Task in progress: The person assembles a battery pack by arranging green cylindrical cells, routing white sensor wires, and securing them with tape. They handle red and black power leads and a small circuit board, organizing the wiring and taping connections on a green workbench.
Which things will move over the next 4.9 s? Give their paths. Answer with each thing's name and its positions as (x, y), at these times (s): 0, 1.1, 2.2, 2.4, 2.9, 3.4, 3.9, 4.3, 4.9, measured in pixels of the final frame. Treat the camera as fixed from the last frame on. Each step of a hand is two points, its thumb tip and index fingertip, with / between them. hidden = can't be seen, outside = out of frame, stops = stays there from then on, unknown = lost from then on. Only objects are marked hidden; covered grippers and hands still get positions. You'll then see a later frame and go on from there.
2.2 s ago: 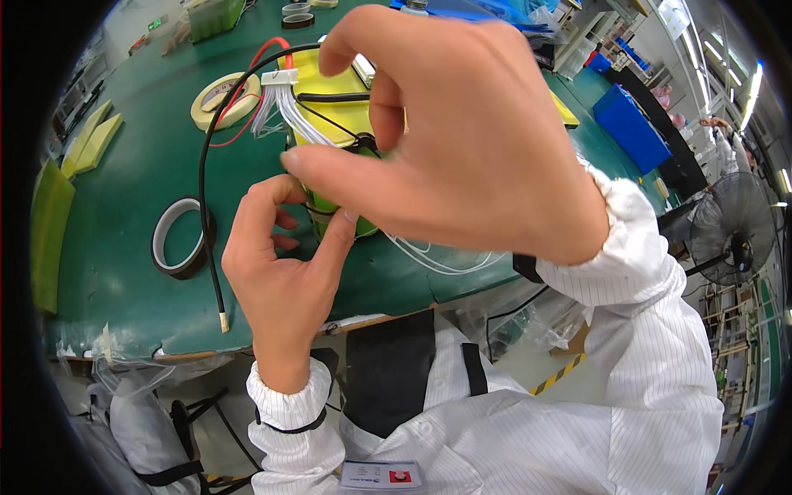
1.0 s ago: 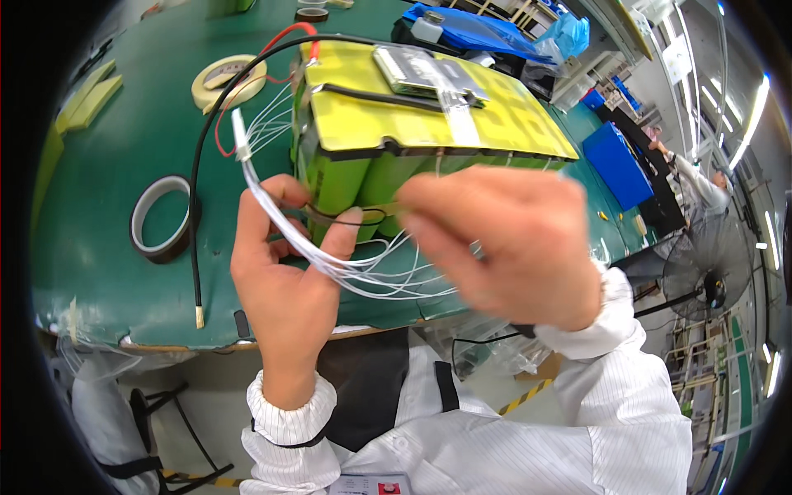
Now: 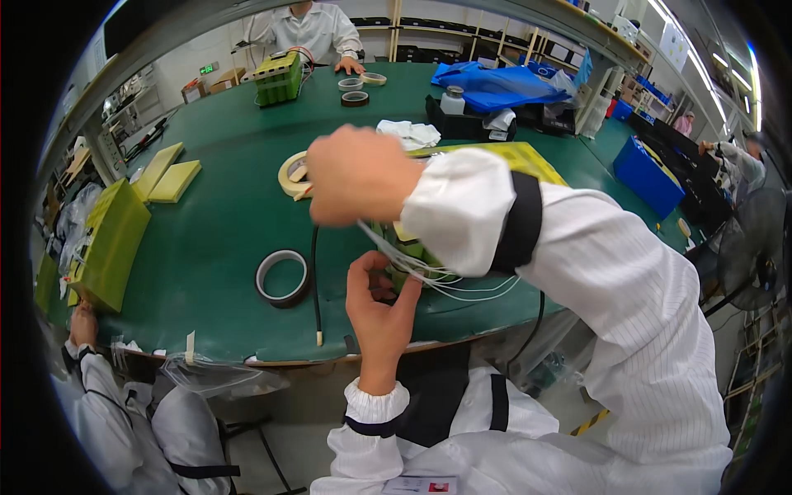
green battery pack with yellow top: (476, 167) (476, 167) (477, 224) (483, 223) (480, 236) stops
white sensor wire bundle with connector: (390, 251) (348, 315) (344, 264) (342, 235) (338, 233) (355, 210) (379, 202) (393, 208) (381, 215)
thick black power lead: (316, 247) (439, 113) (440, 148) stops
left hand: (410, 282)/(380, 252) (335, 283)/(313, 265) (338, 211)/(316, 189) (349, 176)/(335, 156) (360, 181)/(336, 159) (370, 213)/(362, 209) (386, 207)/(378, 207) (389, 214)/(381, 206) (388, 220)/(373, 227)
right hand: (344, 207)/(349, 192) (450, 90)/(459, 78) (495, 173)/(517, 186) (513, 183)/(524, 179) (356, 179)/(352, 169) (388, 159)/(386, 161) (416, 161)/(409, 159) (427, 167)/(421, 161) (426, 166)/(419, 159)

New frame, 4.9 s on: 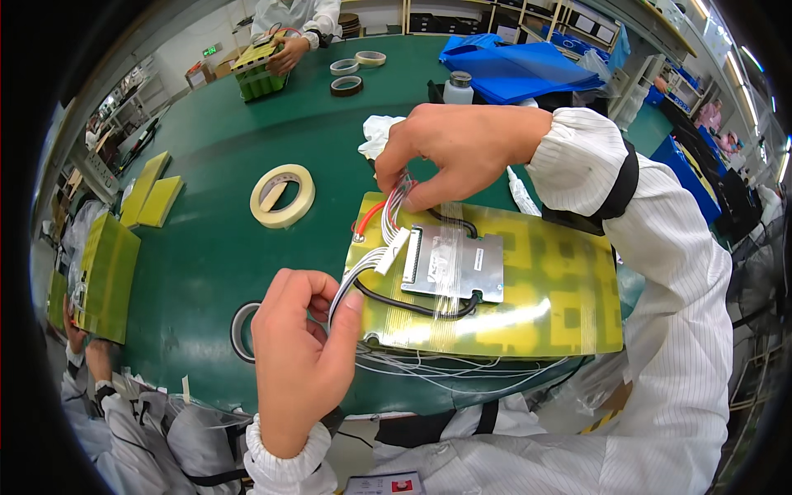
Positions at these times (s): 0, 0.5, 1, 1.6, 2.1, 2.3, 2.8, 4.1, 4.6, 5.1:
white sensor wire bundle with connector: (351, 275) (332, 276) (398, 294) (390, 302) (391, 322) (396, 335) (403, 329) (402, 292) (405, 286) (382, 329)
left hand: (354, 292)/(339, 296) (331, 306)/(328, 317) (400, 341)/(382, 339) (403, 334)/(379, 314) (419, 353)/(386, 330) (427, 364)/(390, 327) (383, 352)/(381, 331) (398, 328)/(372, 326) (394, 326)/(368, 328) (379, 333)/(370, 323)
right hand: (410, 205)/(402, 190) (395, 206)/(391, 186) (410, 199)/(399, 184) (421, 279)/(372, 271) (423, 284)/(410, 282) (417, 299)/(407, 296) (456, 302)/(395, 304) (434, 331)/(405, 331) (431, 326)/(404, 327) (449, 318)/(428, 310)

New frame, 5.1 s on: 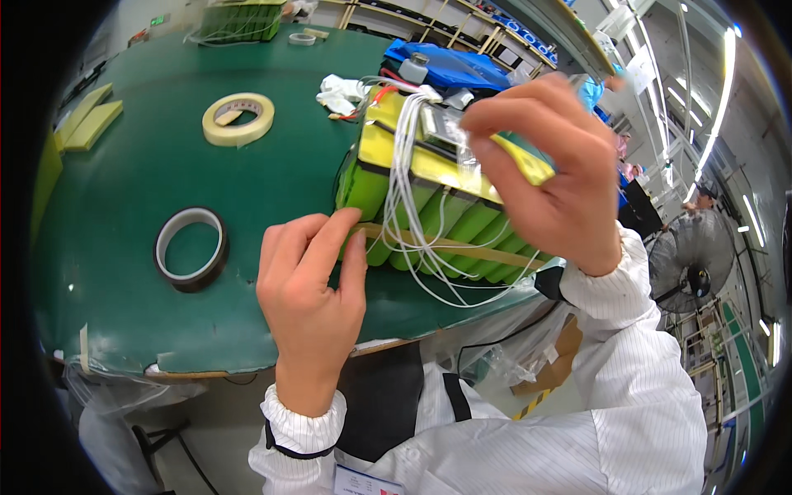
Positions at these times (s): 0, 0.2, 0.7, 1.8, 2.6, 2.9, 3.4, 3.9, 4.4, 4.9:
white sensor wire bundle with connector: (401, 179) (401, 179) (382, 195) (401, 193) (402, 139) (399, 137) (407, 135) (409, 131) (407, 121) (402, 132)
left hand: (353, 239)/(351, 217) (353, 238)/(352, 216) (339, 240)/(336, 217) (358, 213)/(362, 231) (341, 190)/(336, 194) (332, 192)/(336, 196) (349, 288)/(350, 228) (366, 297)/(349, 228) (369, 298)/(340, 230) (370, 302)/(351, 237)
right hand: (481, 153)/(472, 133) (425, 236)/(454, 219) (386, 134)/(426, 152) (430, 212)/(425, 190) (391, 229)/(393, 221) (391, 236)/(395, 226) (394, 234)/(393, 224) (416, 220)/(402, 200) (404, 225)/(402, 215) (397, 235)/(395, 222)

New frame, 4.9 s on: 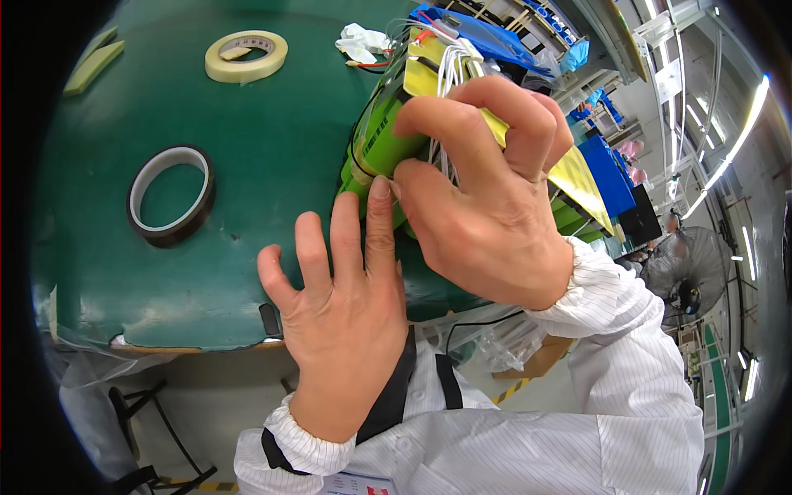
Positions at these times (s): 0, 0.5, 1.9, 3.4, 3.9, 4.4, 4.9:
white sensor wire bundle with connector: (450, 80) (443, 126) (377, 141) (355, 152) (352, 146) (347, 145) (343, 145)
left hand: (375, 272)/(366, 195) (378, 266)/(365, 186) (325, 212)/(302, 207) (359, 178)/(339, 163) (359, 180)/(334, 162) stops
right hand: (422, 199)/(425, 183) (451, 194)/(478, 149) (485, 231)/(493, 227) (481, 240)/(497, 228) (483, 236)/(501, 232) (478, 236)/(496, 229) (472, 235)/(494, 240)

